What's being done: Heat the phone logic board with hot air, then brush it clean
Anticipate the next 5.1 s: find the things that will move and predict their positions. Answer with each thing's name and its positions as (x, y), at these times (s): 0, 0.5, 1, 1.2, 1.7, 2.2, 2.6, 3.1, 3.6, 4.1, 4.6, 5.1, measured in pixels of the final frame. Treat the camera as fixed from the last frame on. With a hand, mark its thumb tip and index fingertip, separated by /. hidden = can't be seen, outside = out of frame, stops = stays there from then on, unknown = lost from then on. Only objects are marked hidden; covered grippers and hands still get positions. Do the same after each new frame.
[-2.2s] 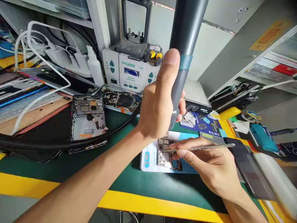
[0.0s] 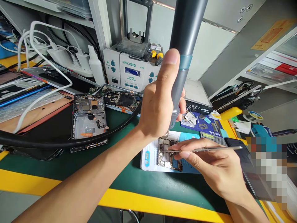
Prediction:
left hand: (173, 16)/(184, 102) (173, 49)/(184, 102) (175, 35)/(185, 101) (175, 27)/(184, 101) (172, 49)/(184, 101) (179, 22)/(183, 99) (182, 45)/(184, 90) (175, 54)/(183, 94) (177, 53)/(185, 93) (177, 51)/(185, 94) (177, 44)/(186, 94) (177, 50)/(186, 93)
right hand: (177, 149)/(176, 158) (177, 152)/(178, 167) (177, 152)/(176, 164) (177, 152)/(177, 166) (179, 152)/(178, 166) (176, 152)/(176, 165) (175, 153)/(176, 165) (176, 154)/(177, 167) (176, 154)/(176, 168) (176, 154)/(175, 167) (176, 155)/(175, 166) (179, 161)/(180, 170)

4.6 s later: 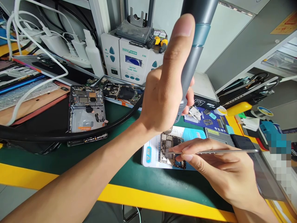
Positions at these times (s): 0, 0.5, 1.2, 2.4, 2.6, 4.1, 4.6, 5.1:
grey hot air gun with black hose: (197, 47) (197, 46) (197, 46) (197, 47) (197, 47) (182, 45) (155, 54) (153, 49)
metal tweezers: (213, 152) (213, 153) (214, 154) (213, 154) (213, 154) (224, 153) (235, 124) (245, 104)
left hand: (192, 8)/(198, 81) (191, 18)/(197, 80) (193, 20)/(196, 81) (193, 26)/(195, 80) (192, 23)/(195, 80) unknown
right hand: (180, 152)/(179, 164) (183, 158)/(185, 169) (181, 157)/(184, 170) (179, 157)/(181, 170) (179, 157)/(181, 169) (203, 151)/(199, 159) (217, 119)/(206, 121) (223, 107)/(202, 105)

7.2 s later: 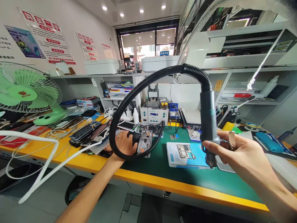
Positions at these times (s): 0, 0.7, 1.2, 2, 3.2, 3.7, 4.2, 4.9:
grey hot air gun with black hose: (209, 126) (206, 131) (206, 133) (205, 136) (204, 136) (202, 134) (178, 118) (171, 103)
metal tweezers: (232, 141) (230, 145) (229, 147) (228, 150) (230, 151) (227, 150) (215, 139) (205, 129)
opened grey phone chassis: (145, 141) (145, 141) (145, 141) hidden hidden hidden (101, 131) hidden
right hand: (201, 141)/(209, 141) (198, 142)/(205, 147) (198, 148)/(206, 152) (198, 147)/(203, 151) (199, 149)/(204, 150) (196, 148)/(198, 146) (176, 130)/(182, 133) (195, 115)/(203, 129)

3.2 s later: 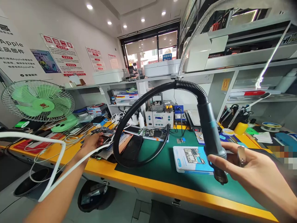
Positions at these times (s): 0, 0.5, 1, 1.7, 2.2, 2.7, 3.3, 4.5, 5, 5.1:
grey hot air gun with black hose: (211, 139) (209, 138) (183, 121) (175, 106) (178, 106) (181, 109) (177, 113) (178, 114) stops
metal tweezers: (241, 156) (238, 155) (225, 143) (213, 131) (212, 137) (206, 139) (206, 139) (207, 140) (208, 137) (208, 137)
right hand: (206, 154)/(213, 154) (203, 152)/(206, 150) (181, 134)/(188, 137) (201, 118)/(211, 132) (208, 122)/(206, 142) (195, 129)/(200, 147) (193, 130)/(200, 145) (194, 131)/(205, 148) (195, 130)/(205, 143) (194, 131)/(205, 144)

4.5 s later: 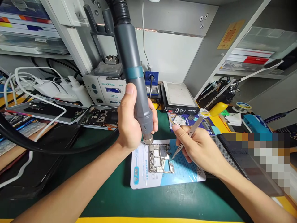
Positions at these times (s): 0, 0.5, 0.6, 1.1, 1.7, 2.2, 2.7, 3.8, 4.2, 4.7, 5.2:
grey hot air gun with black hose: (136, 82) (140, 84) (140, 85) (144, 90) (146, 91) (147, 92) (147, 91) (147, 91) (147, 92) stops
left hand: (133, 71)/(155, 111) (139, 75)/(158, 112) (138, 78)/(159, 114) (141, 80)/(164, 118) (140, 80)/(165, 118) (143, 79)/(162, 120) (144, 81)/(163, 120) (137, 82)/(163, 121) (141, 81)/(168, 119) (141, 80)/(167, 118) (145, 80)/(166, 120)
right hand: (169, 121)/(180, 148) (170, 118)/(181, 140) (169, 120)/(182, 141) (167, 121)/(180, 144) (165, 122)/(185, 145) stops

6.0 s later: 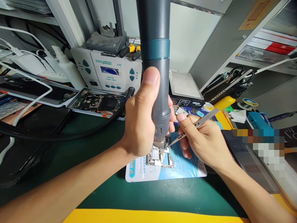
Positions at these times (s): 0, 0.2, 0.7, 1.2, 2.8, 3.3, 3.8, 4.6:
grey hot air gun with black hose: (157, 64) (157, 64) (157, 65) (157, 64) (158, 89) (143, 77) (124, 62) hidden
metal tweezers: (194, 127) (194, 127) (194, 126) (199, 122) (214, 157) (222, 151) (224, 154) (240, 145)
left hand: (150, 43)/(175, 105) (157, 42)/(175, 105) (162, 50)/(175, 106) (155, 42)/(178, 103) (167, 89)/(168, 110) unknown
right hand: (173, 110)/(183, 137) (172, 110)/(182, 137) (172, 110)/(182, 137) (179, 106)/(187, 131) (185, 150)/(188, 151) (198, 140)/(200, 143) (196, 142)/(198, 141) (205, 134)/(207, 130)

